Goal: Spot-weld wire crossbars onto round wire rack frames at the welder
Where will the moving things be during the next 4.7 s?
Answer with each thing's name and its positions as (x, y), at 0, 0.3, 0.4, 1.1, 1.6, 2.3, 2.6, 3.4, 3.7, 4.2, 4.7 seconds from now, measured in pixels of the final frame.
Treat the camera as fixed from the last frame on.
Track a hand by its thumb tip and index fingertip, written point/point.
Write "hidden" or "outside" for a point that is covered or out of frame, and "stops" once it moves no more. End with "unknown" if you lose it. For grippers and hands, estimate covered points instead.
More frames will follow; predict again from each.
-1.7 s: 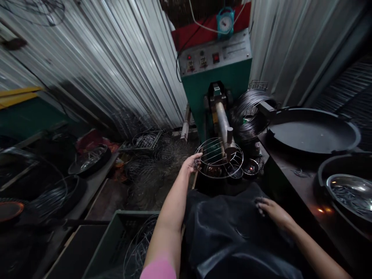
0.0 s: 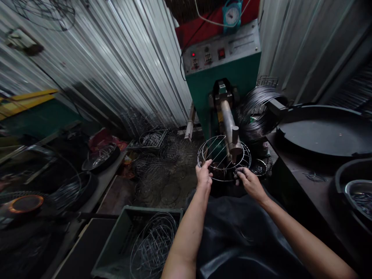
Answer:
round wire rack: (224, 158) (223, 156) (223, 157) (223, 159) (220, 160) (222, 158) (222, 157) (222, 159) (219, 163) (218, 168) (222, 169)
short bent wire piece: hidden hidden hidden hidden hidden hidden hidden hidden hidden (250, 227) (273, 215)
left hand: (211, 159)/(204, 162) (211, 156)/(205, 161) (211, 156)/(206, 160) (209, 154)/(203, 159) (205, 160)/(199, 164) (208, 159)/(201, 162) (207, 158)/(201, 162) (207, 152)/(203, 155) (202, 159)/(198, 163) (203, 171)/(198, 173) (207, 173)/(202, 175)
right hand: (237, 170)/(235, 172) (237, 167)/(235, 170) (236, 167)/(235, 170) (268, 204)/(267, 205) (232, 174)/(229, 175) (235, 170)/(233, 173) (234, 168)/(232, 171) (264, 225)/(258, 222) (247, 238)/(245, 236) (254, 234)/(253, 234) (273, 220)/(270, 214)

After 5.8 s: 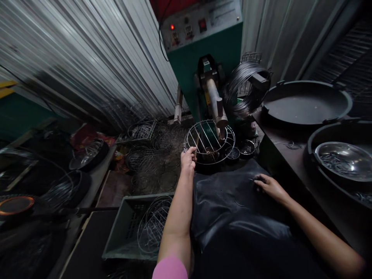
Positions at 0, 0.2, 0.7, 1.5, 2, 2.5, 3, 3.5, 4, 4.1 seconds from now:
short bent wire piece: (255, 178) (254, 178) (226, 147) (225, 146) (224, 142) (228, 139) hidden hidden hidden hidden
left hand: (196, 146)/(191, 150) (196, 145)/(192, 149) (197, 143)/(192, 146) (197, 142)/(193, 144) (197, 140)/(193, 143) (198, 139)/(195, 143) (198, 140)/(192, 144) (199, 141)/(193, 143) (200, 138)/(194, 141) (201, 137)/(194, 140)
right hand: (254, 180)/(253, 180) (254, 179)/(253, 178) (228, 147)/(226, 146) (226, 146)/(224, 148) (224, 142)/(223, 144) (231, 142)/(229, 141) (227, 144)/(224, 144) (223, 145)/(222, 147) stops

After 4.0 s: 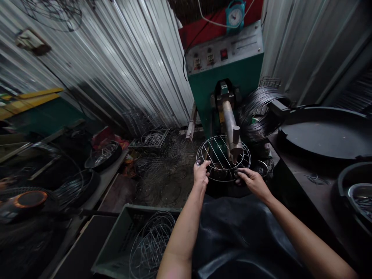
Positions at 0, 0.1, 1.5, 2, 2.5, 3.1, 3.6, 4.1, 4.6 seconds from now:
left hand: (210, 160)/(203, 161) (211, 159)/(203, 160) (195, 198)/(194, 194) (199, 195)/(196, 191) (198, 194)/(195, 190) (199, 194)/(196, 190) (201, 194)/(197, 189) (205, 197)/(201, 191) (205, 196)/(201, 191)
right hand: (237, 172)/(235, 172) (237, 171)/(234, 171) outside (362, 202)/(362, 204) (356, 207)/(358, 207) (360, 203)/(364, 204) outside unknown

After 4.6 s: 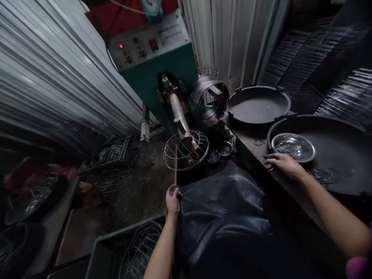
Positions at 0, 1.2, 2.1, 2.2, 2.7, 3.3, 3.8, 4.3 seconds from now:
bunch of short bent wire pieces: (266, 159) (237, 191) (254, 182) (247, 182) (230, 189) (217, 194) (222, 191) (221, 184)
left hand: (177, 189)/(174, 186) (232, 190)/(229, 184) (243, 185)/(241, 180) (244, 183)/(242, 181) (211, 183)/(212, 183) (218, 188)/(219, 188) (195, 179)/(195, 177) (167, 150)/(167, 154)
right hand: (268, 159)/(265, 157) (241, 191)/(241, 179) (255, 181)/(254, 184) (247, 183)/(246, 186) (230, 191)/(228, 186) (219, 194)/(221, 194) (222, 191)/(224, 189) (222, 183)/(222, 181)

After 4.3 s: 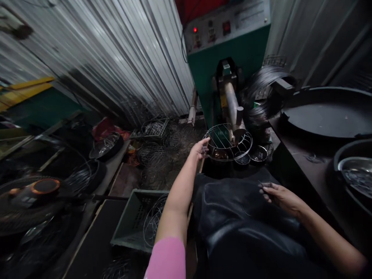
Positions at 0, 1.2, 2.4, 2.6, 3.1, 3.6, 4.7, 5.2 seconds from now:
round wire rack: (228, 143) (231, 151) (229, 147) (229, 146) (230, 149) (231, 148) (228, 143) (228, 143)
bunch of short bent wire pieces: (263, 189) (250, 213) stops
left hand: (210, 138)/(207, 142) (216, 155)/(210, 158) (218, 151)/(209, 155) (216, 151)/(208, 154) (216, 152)/(211, 157) (218, 150)/(212, 154) (216, 146)/(208, 149) (216, 145)/(208, 148)
right hand: (261, 188)/(260, 186) (267, 205)/(261, 204) (241, 165)/(240, 163) (249, 157)/(246, 157) (267, 152)/(264, 148) (242, 163)/(239, 163) (240, 155)/(238, 155) (239, 157)/(237, 157)

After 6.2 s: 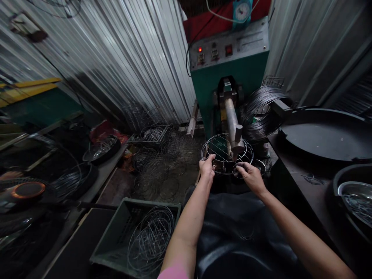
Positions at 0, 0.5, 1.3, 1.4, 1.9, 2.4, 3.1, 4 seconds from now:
left hand: (215, 153)/(209, 158) (216, 153)/(211, 159) (210, 144)/(208, 148) (214, 145)/(210, 148) (211, 150)/(206, 154) unknown
right hand: (237, 165)/(235, 166) (237, 165)/(235, 166) (252, 210)/(248, 209) (246, 224)/(243, 224) (254, 237)/(250, 241) (260, 232)/(259, 235) (246, 177)/(244, 175) (239, 174)/(236, 173)

